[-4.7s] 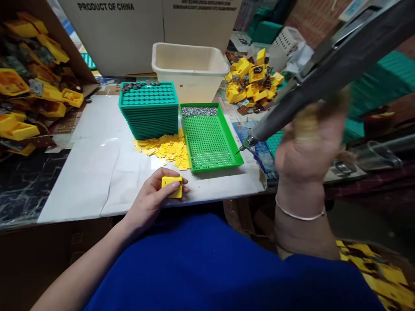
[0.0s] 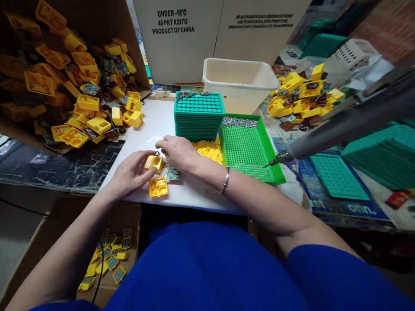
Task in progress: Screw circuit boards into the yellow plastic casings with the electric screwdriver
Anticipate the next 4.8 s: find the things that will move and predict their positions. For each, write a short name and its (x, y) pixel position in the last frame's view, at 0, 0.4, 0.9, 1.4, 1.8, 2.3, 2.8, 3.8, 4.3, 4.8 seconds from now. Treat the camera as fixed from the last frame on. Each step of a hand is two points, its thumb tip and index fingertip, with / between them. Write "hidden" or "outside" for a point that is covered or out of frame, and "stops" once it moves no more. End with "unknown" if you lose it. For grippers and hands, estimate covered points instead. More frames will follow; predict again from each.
yellow casing with circuit board: (159, 187) (159, 187) (159, 187) (163, 180) (177, 185) (165, 169) (163, 175) (182, 150) (190, 150) (199, 151)
yellow casing with circuit board: (154, 162) (155, 165) (152, 180) (142, 170) (152, 172) (129, 161) (126, 157) (153, 153) (157, 165) (128, 160)
left hand: (156, 169)/(156, 156) (158, 172)/(158, 161) (148, 160)/(146, 151) (147, 164)/(149, 157) (160, 176)/(168, 167) (142, 163)/(142, 152) (137, 143)/(141, 141) (157, 126)/(164, 131) (164, 138)/(171, 143) (140, 139)/(146, 139)
right hand: (163, 150)/(158, 151) (156, 155)/(153, 156) (159, 158)/(153, 160) (161, 157)/(160, 158) (154, 150)/(151, 152) (177, 144)/(172, 146) (180, 141)/(176, 140) (192, 159)/(189, 145) (181, 165)/(178, 162) (193, 132)/(193, 131)

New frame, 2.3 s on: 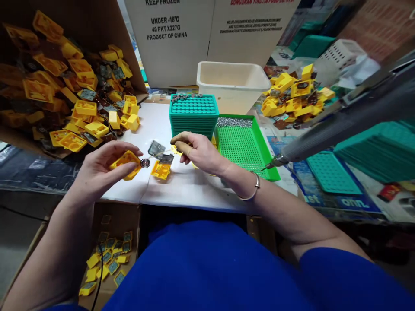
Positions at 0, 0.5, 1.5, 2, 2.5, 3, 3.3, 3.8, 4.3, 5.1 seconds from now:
yellow casing with circuit board: (161, 170) (159, 176) (177, 151) (185, 151) (193, 151) (186, 169) (185, 175) (170, 178) (171, 188) (190, 182)
yellow casing with circuit board: (126, 164) (124, 160) (150, 157) (153, 167) (126, 164) (148, 148) stops
left hand: (139, 165)/(139, 154) (133, 146)/(138, 143) (153, 129)/(160, 133) (159, 140)/(167, 145) (136, 142)/(143, 141) (183, 185)/(187, 157) (182, 182)/(182, 167) (175, 178)/(179, 180) (175, 198)/(177, 182) (201, 189)/(196, 176)
right hand: (173, 146)/(169, 148) (176, 143)/(172, 142) (187, 160)/(184, 146) (177, 166)/(174, 163) (187, 133)/(188, 133) (181, 148)/(180, 143) (191, 148)/(191, 145) (188, 157)/(187, 152) (195, 182)/(196, 183) (194, 188)/(196, 189)

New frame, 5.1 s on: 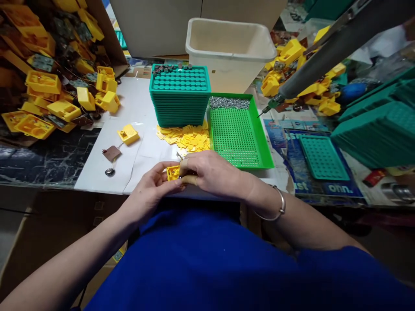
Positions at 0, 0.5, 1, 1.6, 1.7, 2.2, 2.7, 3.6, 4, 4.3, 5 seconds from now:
yellow casing with circuit board: (174, 174) (162, 172) (169, 185) (169, 171) (171, 169) (175, 166) (180, 164) (179, 160) (182, 162) (180, 164) (183, 166)
left hand: (186, 182)/(182, 166) (173, 179)/(169, 164) (178, 188)/(177, 177) (179, 176)/(181, 160) (179, 174)/(180, 159) (184, 174)/(182, 156) (189, 171)/(186, 159) (189, 164)/(184, 152) (190, 168)/(186, 153) (186, 167)/(183, 153) (188, 170)/(186, 157)
right hand: (180, 179)/(182, 179) (181, 174)/(167, 166) (184, 176)/(176, 169) (180, 178)/(175, 165) (183, 172)/(180, 155) (182, 178)/(181, 167) (186, 181)/(182, 166) (193, 188)/(181, 182) (193, 191)/(184, 189) (191, 188)/(185, 189) (192, 179)/(186, 176)

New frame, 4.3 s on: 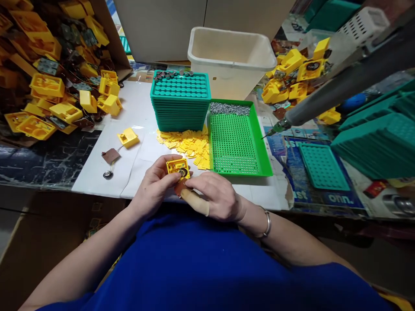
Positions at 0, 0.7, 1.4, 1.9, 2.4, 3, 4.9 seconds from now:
grey electric screwdriver: (344, 82) (344, 82) (344, 82) (344, 82) outside (360, 67) hidden
yellow casing with circuit board: (178, 169) (180, 172) (181, 174) (179, 174) (193, 177) (199, 176) (202, 180)
left hand: (184, 173)/(181, 159) (186, 176)/(184, 163) (175, 174)/(186, 162) (179, 174)/(185, 161) (192, 178)/(198, 167) (198, 178)/(203, 167) (205, 178)/(207, 170)
right hand: (188, 195)/(182, 195) (190, 186)/(183, 182) (183, 173)/(173, 166) (179, 173)/(173, 169) (380, 105)/(342, 103) (263, 110)/(241, 107) (223, 156)/(215, 135)

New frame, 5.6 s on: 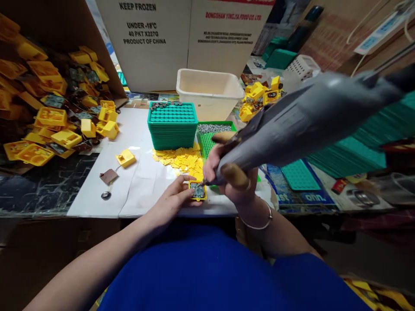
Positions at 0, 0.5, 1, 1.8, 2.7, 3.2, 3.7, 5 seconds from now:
grey electric screwdriver: (302, 121) (330, 128) (342, 116) (297, 96) stops
yellow casing with circuit board: (197, 191) (197, 188) (183, 188) (172, 182) (173, 182) (168, 181) (174, 183) (161, 194)
button cell battery: hidden hidden hidden hidden hidden (166, 152) (175, 175) (158, 190)
left hand: (201, 190)/(196, 182) (200, 186)/(198, 177) (184, 183)/(185, 175) (174, 173)/(183, 173) (172, 176)/(175, 173) (173, 190)/(166, 171) (185, 191)/(174, 172) (165, 189)/(167, 184)
right hand: (220, 166)/(215, 150) (240, 161)/(228, 157) (258, 138)/(258, 145) (209, 156)/(204, 143) (175, 101)/(172, 106) (168, 149)/(165, 149) (176, 177)/(175, 178) (169, 161)/(168, 165)

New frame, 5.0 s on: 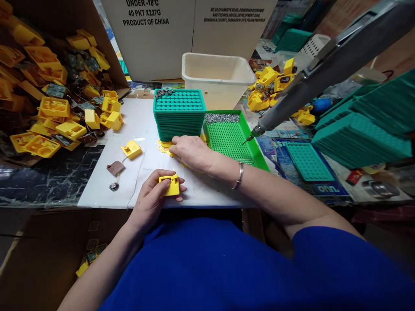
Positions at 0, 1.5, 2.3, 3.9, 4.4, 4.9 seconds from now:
grey electric screwdriver: (327, 71) (327, 71) (356, 66) (329, 96) (310, 103) (296, 108)
yellow casing with circuit board: (169, 185) (194, 186) (205, 182) (204, 180) (205, 181) (97, 255)
flat yellow plastic cover: hidden (194, 182) (206, 179) (205, 178) (206, 179) hidden
left hand: (172, 180)/(174, 175) (198, 191)/(201, 181) (217, 176)/(210, 177) (210, 175)/(210, 171) (217, 175)/(212, 173) (100, 178)/(110, 168)
right hand: (175, 152)/(174, 156) (195, 185)/(193, 175) (302, 120)/(306, 103) (249, 142)/(232, 149) unknown

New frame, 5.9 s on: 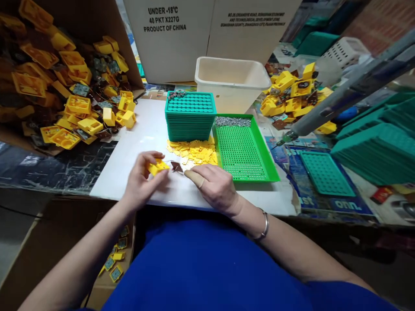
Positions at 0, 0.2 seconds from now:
yellow casing with circuit board: (158, 168) (163, 184)
left hand: (166, 172)/(155, 167) (170, 193)/(167, 191)
right hand: (192, 177)/(183, 174) (198, 195)/(192, 193)

